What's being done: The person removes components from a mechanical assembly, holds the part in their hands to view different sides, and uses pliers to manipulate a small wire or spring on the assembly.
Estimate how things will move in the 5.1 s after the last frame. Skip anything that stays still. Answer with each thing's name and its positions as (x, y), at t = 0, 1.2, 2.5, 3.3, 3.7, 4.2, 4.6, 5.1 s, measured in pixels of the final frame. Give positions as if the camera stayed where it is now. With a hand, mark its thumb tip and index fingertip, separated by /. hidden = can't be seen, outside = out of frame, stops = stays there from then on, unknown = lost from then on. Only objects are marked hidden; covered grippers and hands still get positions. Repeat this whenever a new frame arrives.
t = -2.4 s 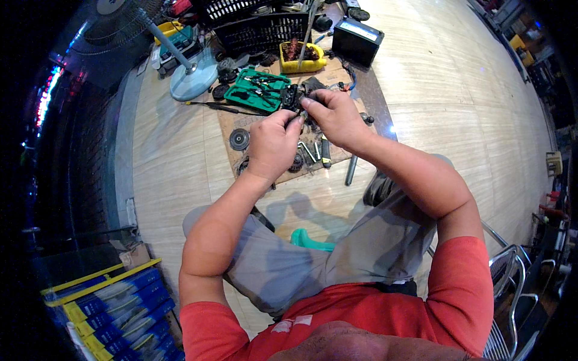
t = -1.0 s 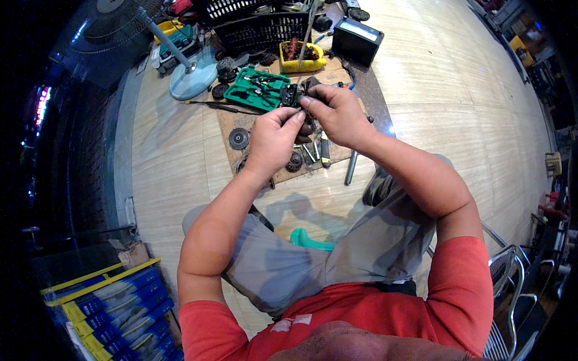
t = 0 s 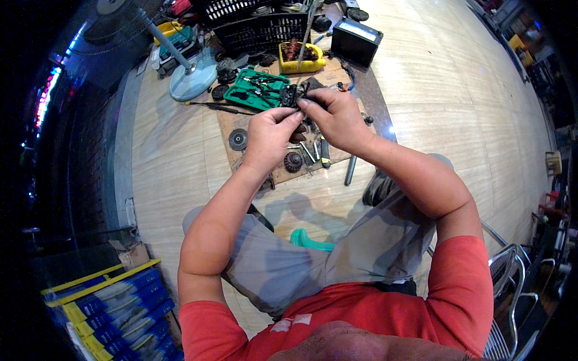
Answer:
small thin dark metal part: (299, 107) (303, 109) (298, 108) (298, 107) (299, 109) (295, 117) (290, 120) (289, 121)
left hand: (300, 113)/(303, 113) (299, 115)/(294, 116) (295, 112)/(305, 118) (300, 115)/(307, 120) (302, 117)/(303, 122) (292, 114)/(297, 101) (287, 108)/(288, 108) (289, 106)/(296, 104)
right hand: (303, 105)/(303, 102) (303, 103)/(303, 106) (303, 108)/(301, 107) (301, 104)/(304, 108) (301, 106)/(301, 107) (301, 124)/(303, 122) (296, 131)/(296, 128) (294, 133)/(294, 135)

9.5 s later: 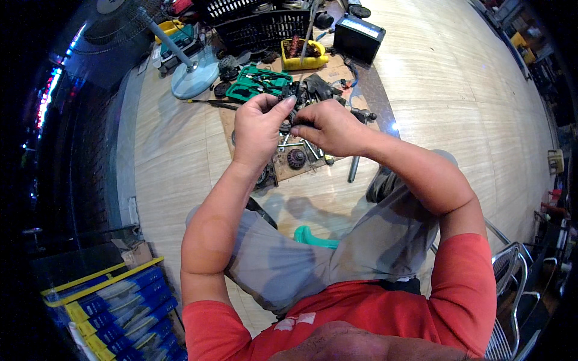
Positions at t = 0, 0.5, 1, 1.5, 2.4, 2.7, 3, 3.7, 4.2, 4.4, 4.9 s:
small thin dark metal part: (293, 118) (294, 120) (299, 114) (297, 121) (293, 117) (291, 119) (291, 120) (293, 120) (297, 119) (297, 114) (300, 108)
left hand: (290, 100)/(290, 104) (289, 99)/(291, 101) (282, 94)/(282, 100) (281, 94)/(281, 100) (291, 101)/(292, 107) (286, 98)/(288, 105) (287, 99)/(287, 107) (294, 105)/(287, 115) (296, 106)/(290, 112) (297, 104)/(300, 104) (299, 110)/(292, 111)
right hand: (297, 133)/(300, 128) (296, 133)/(298, 129) (301, 118)/(305, 121) (302, 129)/(303, 123) (295, 130)/(306, 126) (294, 131)/(301, 127) (295, 133)/(302, 129) (294, 135)/(302, 129) (299, 133)/(304, 129) (300, 127)/(306, 124) (301, 126)/(308, 123)

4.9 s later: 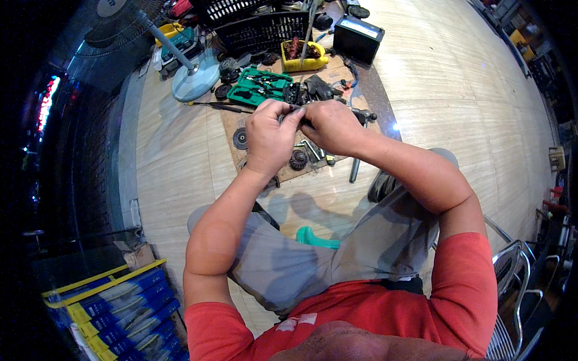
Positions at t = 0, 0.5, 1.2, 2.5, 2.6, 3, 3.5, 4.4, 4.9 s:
left hand: (299, 111)/(292, 112) (288, 113)/(286, 108) (291, 112)/(284, 107) (302, 115)/(302, 115) (304, 114)/(304, 114) (301, 112)/(299, 116) (299, 112)/(304, 116) (304, 117)/(304, 118) (307, 121)/(310, 122)
right hand: (301, 127)/(308, 123) (316, 113)/(316, 110) (304, 99)/(302, 100) (304, 98)/(301, 95) (304, 99)/(301, 94) (303, 101)/(301, 95) (305, 103)/(301, 97) (306, 98)/(308, 97) (306, 98)/(308, 97)

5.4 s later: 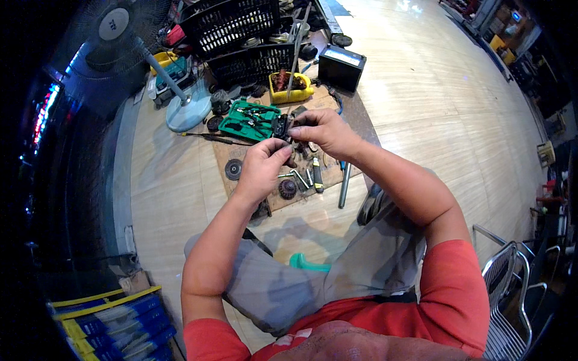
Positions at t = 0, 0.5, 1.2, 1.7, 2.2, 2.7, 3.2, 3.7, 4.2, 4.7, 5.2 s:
small thin dark metal part: (290, 138) (291, 140) (291, 138) (294, 143) (292, 139) (295, 142) (290, 136) (290, 139) (291, 136) (293, 135) (301, 124)
left hand: (290, 149)/(292, 150) (293, 149)/(293, 150) (292, 149)/(293, 145) (296, 157)/(302, 156) (294, 152)/(297, 150) (297, 151)/(305, 152) (290, 145)/(295, 148) (292, 150)/(301, 155) (291, 145)/(298, 150) (292, 152)/(292, 156) (271, 136)/(287, 144)
right hand: (291, 134)/(290, 132) (292, 135)/(291, 132) (292, 131)/(289, 129) (295, 137)/(290, 135) (293, 133)/(292, 130) (295, 137)/(290, 133) (292, 131)/(289, 131) (292, 132)/(291, 134) (291, 126)/(290, 130) (292, 123)/(298, 133) (301, 107)/(302, 121)

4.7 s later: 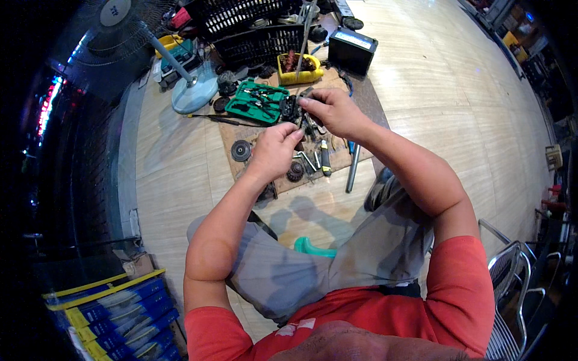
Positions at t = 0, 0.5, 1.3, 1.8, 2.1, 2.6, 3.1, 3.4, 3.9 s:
small thin dark metal part: (302, 116) (310, 104) (296, 121) (297, 123) (303, 116) (304, 118) (300, 120) (305, 124) (328, 125)
left hand: (300, 132)/(300, 137) (278, 115)/(295, 124) (297, 128)/(303, 135) (293, 134)/(289, 141) (289, 131)/(289, 137) (287, 128)/(292, 136) (283, 131)/(281, 131) (285, 131)/(282, 129) (282, 148)/(277, 137)
right hand: (301, 102)/(307, 113) (310, 86)/(311, 101) (297, 115)/(302, 121) (300, 119)/(302, 119) (304, 116)/(304, 118) (308, 120)/(312, 117) (304, 120)/(310, 118) (309, 125)/(316, 121) (328, 126)/(339, 122)

